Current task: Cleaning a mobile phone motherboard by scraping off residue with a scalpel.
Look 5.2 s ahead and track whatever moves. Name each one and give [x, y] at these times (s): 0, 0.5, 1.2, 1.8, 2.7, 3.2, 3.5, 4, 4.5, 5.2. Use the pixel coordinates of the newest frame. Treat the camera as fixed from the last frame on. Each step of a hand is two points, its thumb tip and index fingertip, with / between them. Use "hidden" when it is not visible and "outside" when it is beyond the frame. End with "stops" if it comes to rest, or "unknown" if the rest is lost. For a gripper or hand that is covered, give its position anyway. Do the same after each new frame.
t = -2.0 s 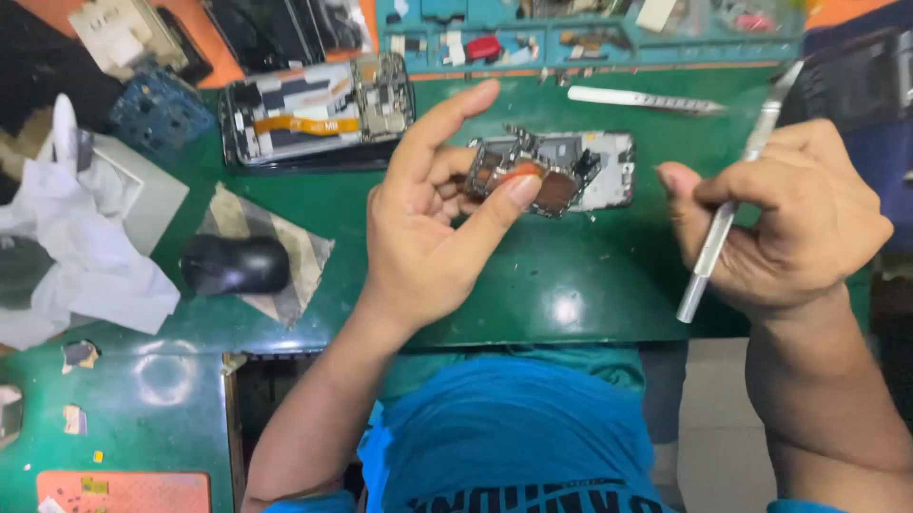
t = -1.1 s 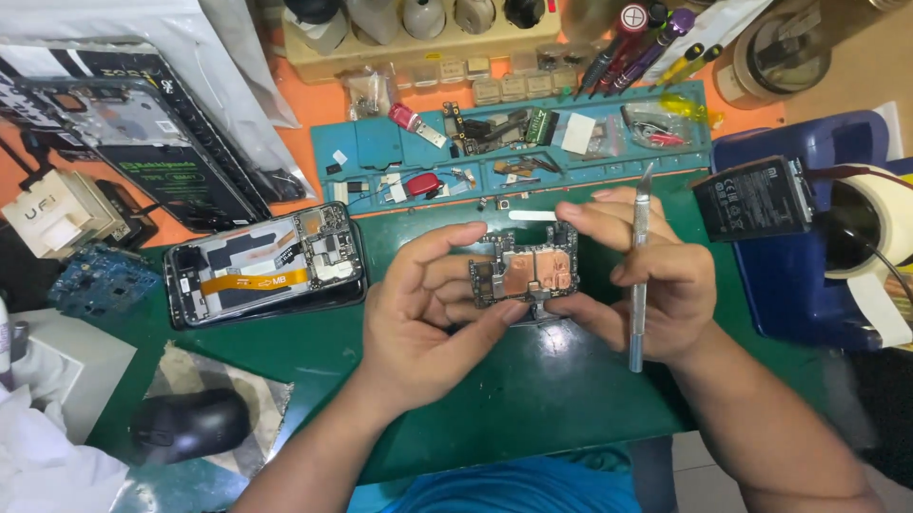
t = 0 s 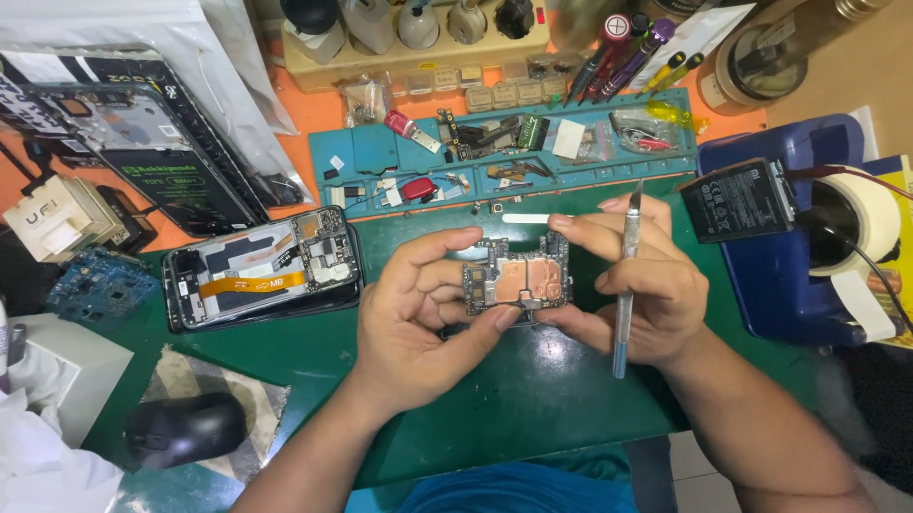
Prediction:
phone motherboard with copper shielding: [518, 278] [514, 286] [487, 273] [501, 278] [520, 266] stops
silver scalpel: [628, 279] [615, 293] [661, 332] [621, 363] [583, 369] [582, 368] [581, 370] [584, 372] stops
left hand: [509, 319]/[473, 237] [502, 309]/[467, 255] [493, 292]/[467, 243] [489, 279]/[477, 265] [500, 293]/[493, 250] [504, 292]/[497, 253] stops
right hand: [537, 320]/[609, 293] [527, 331]/[593, 309] [642, 342]/[607, 268] [561, 324]/[552, 296] [519, 321]/[518, 306] [523, 324]/[516, 305] [522, 323]/[516, 304] [528, 322]/[515, 306] stops

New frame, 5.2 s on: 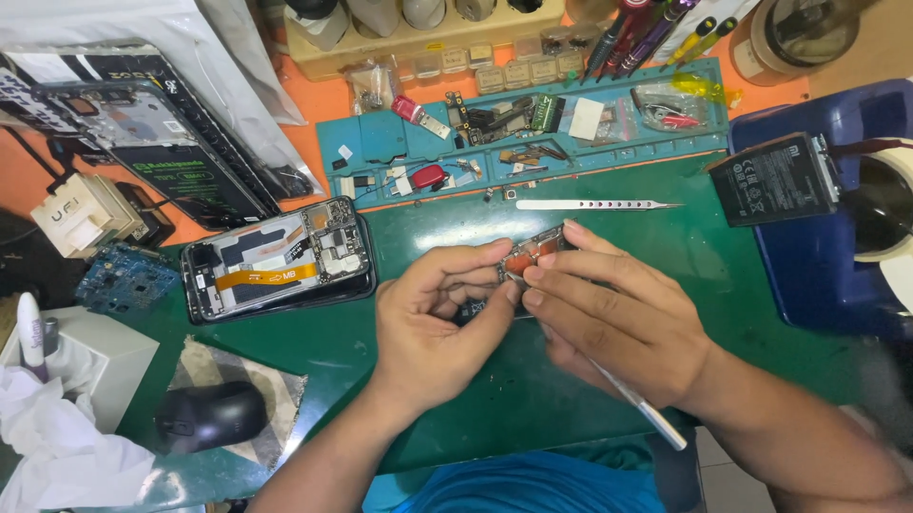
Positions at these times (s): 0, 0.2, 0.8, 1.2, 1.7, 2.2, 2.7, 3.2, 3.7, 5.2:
phone motherboard with copper shielding: [532, 256] [532, 257] [534, 258] [533, 259] [534, 259] [515, 273] [501, 289] [500, 289] [501, 289] [492, 243]
silver scalpel: [602, 368] [601, 367] [605, 365] [602, 369] [602, 367] [604, 366] [604, 369] [606, 370] [614, 367] [632, 353]
left hand: [515, 290]/[504, 251] [516, 292]/[504, 252] [517, 291]/[505, 250] [515, 291]/[504, 250] [517, 293]/[506, 252] [507, 287]/[515, 243] [512, 294]/[520, 248] [510, 297]/[519, 248] [512, 297]/[521, 248] [483, 261]/[473, 203]
right hand: [538, 320]/[528, 300] [542, 320]/[529, 300] [541, 331]/[534, 295] [544, 328]/[531, 302] [542, 322]/[532, 297] [545, 327]/[534, 298] [549, 322]/[532, 305] [546, 326]/[531, 301] [550, 328]/[533, 305] [580, 311]/[565, 288]

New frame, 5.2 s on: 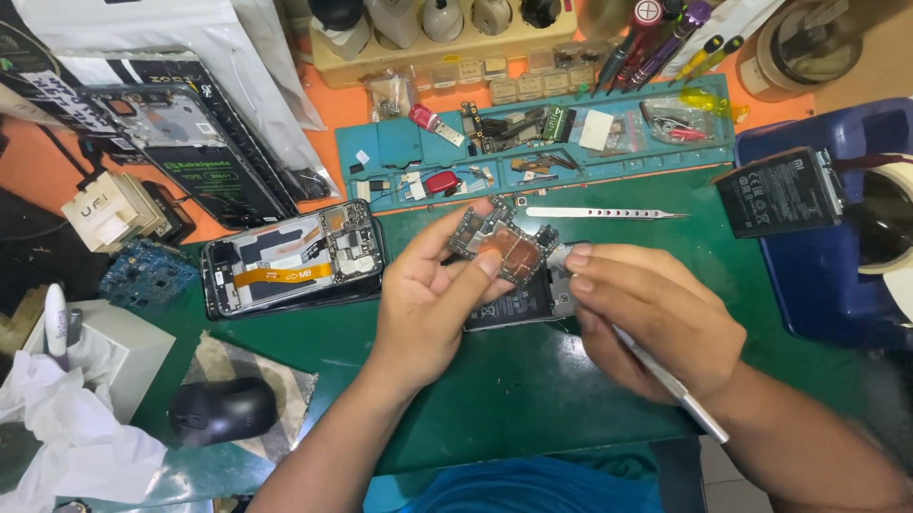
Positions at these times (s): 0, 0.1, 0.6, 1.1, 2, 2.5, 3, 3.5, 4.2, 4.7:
phone motherboard with copper shielding: [502, 245] [507, 251] [507, 255] [507, 257] [508, 257] [510, 256] [512, 256] [515, 256] [496, 270] [501, 276]
silver scalpel: [636, 351] [616, 359] [581, 371] [576, 373] [583, 375] [586, 373] [590, 375] [596, 375] [613, 369] [617, 370]
left hand: [494, 261]/[484, 207] [496, 264]/[455, 185] [494, 268]/[480, 218] [494, 271]/[480, 223] [499, 272]/[482, 228] [499, 272]/[486, 227] [501, 274]/[484, 230] [504, 274]/[487, 230] [490, 270]/[461, 229] [497, 281]/[465, 249]
right hand: [587, 310]/[573, 287] [560, 323]/[553, 296] [530, 338]/[519, 314] [524, 337]/[513, 316] [531, 342]/[517, 316] [534, 340]/[521, 314] [540, 346]/[526, 316] [541, 347]/[530, 316] [556, 343]/[549, 314] [558, 341]/[552, 312]

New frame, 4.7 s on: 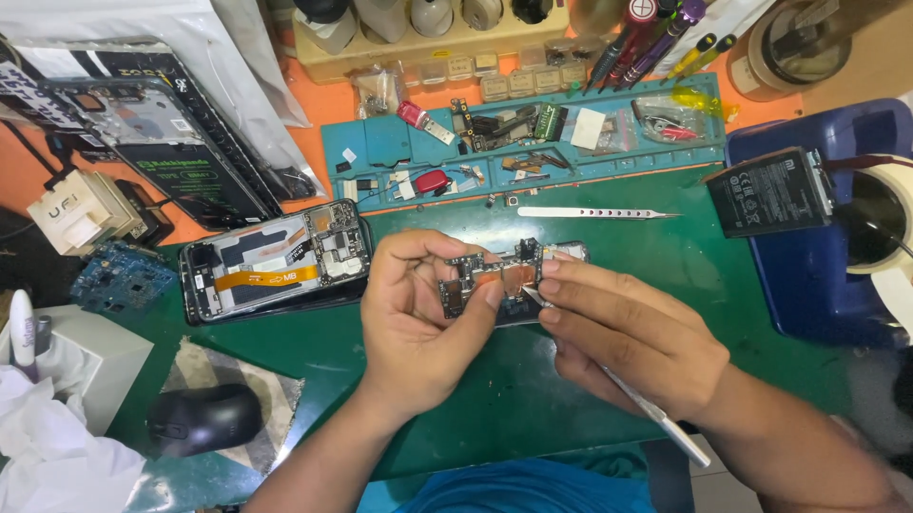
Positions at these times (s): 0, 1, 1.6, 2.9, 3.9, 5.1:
silver scalpel: [613, 376] [623, 377] [626, 378] [633, 378] [642, 382] [622, 380]
left hand: [490, 285]/[457, 252] [498, 292]/[462, 266] [500, 298]/[463, 272] [502, 301]/[462, 281] [493, 295]/[455, 261] [495, 293]/[461, 263]

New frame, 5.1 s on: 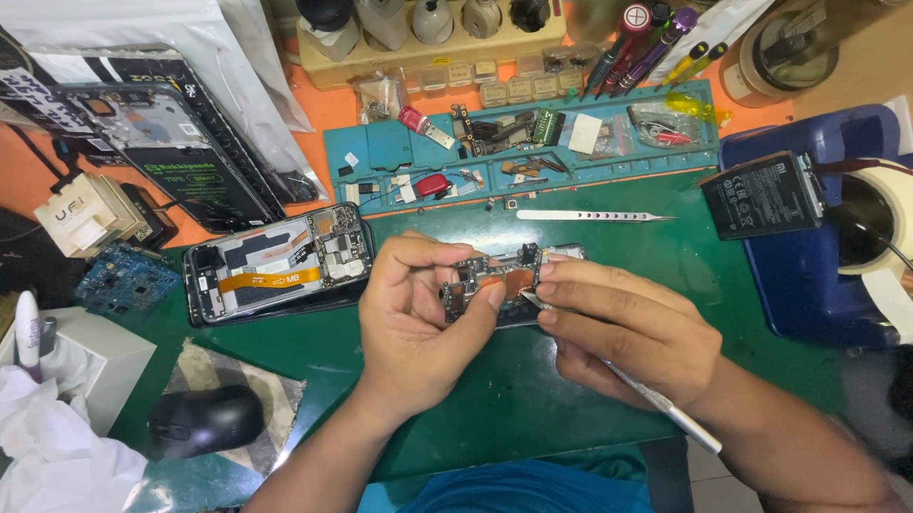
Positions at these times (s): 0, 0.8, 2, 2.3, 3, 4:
phone motherboard with copper shielding: [494, 282] [493, 282] [474, 269] [468, 263] [488, 263] [512, 278]
silver scalpel: [619, 373] [618, 372] [602, 391] [553, 430] [642, 291] [612, 303]
left hand: [495, 290]/[462, 261] [492, 288]/[464, 259] [466, 273]/[430, 236] [462, 269]/[426, 232] [470, 256]/[447, 230] [513, 287]/[479, 252]
right hand: [552, 342]/[544, 318] [550, 354]/[541, 319] [539, 403]/[549, 390] [517, 451]/[516, 444] [589, 258]/[598, 247] [548, 285]/[553, 297]

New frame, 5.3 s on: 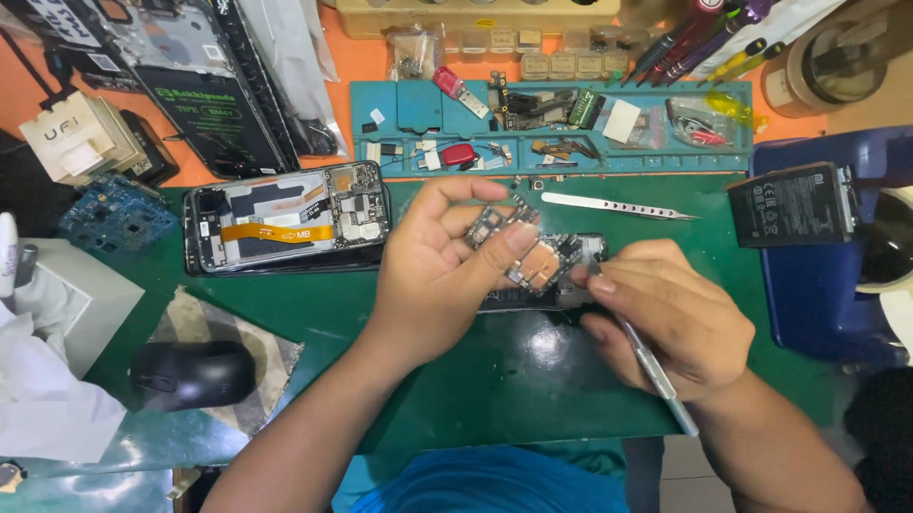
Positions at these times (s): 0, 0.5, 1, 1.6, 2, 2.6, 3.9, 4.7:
phone motherboard with copper shielding: [522, 248] [500, 227] [537, 232] [545, 234] [544, 235] [543, 238] [528, 246] [548, 244]
silver scalpel: [641, 348] [664, 355] [624, 353] [625, 351] [627, 350] [631, 349] [650, 366] [636, 312]
left hand: [525, 234]/[499, 200] [524, 248]/[497, 165] [539, 265]/[519, 163] [549, 272]/[531, 172] [548, 272]/[531, 176] [555, 280]/[529, 189] [544, 272]/[520, 202] [516, 242]/[533, 176]
right hand: [589, 322]/[596, 288] [609, 330]/[613, 301] [569, 302]/[580, 293] [570, 303]/[576, 290] [575, 301]/[578, 288] [578, 303]/[585, 282] [596, 318]/[593, 298] [564, 291]/[586, 268]

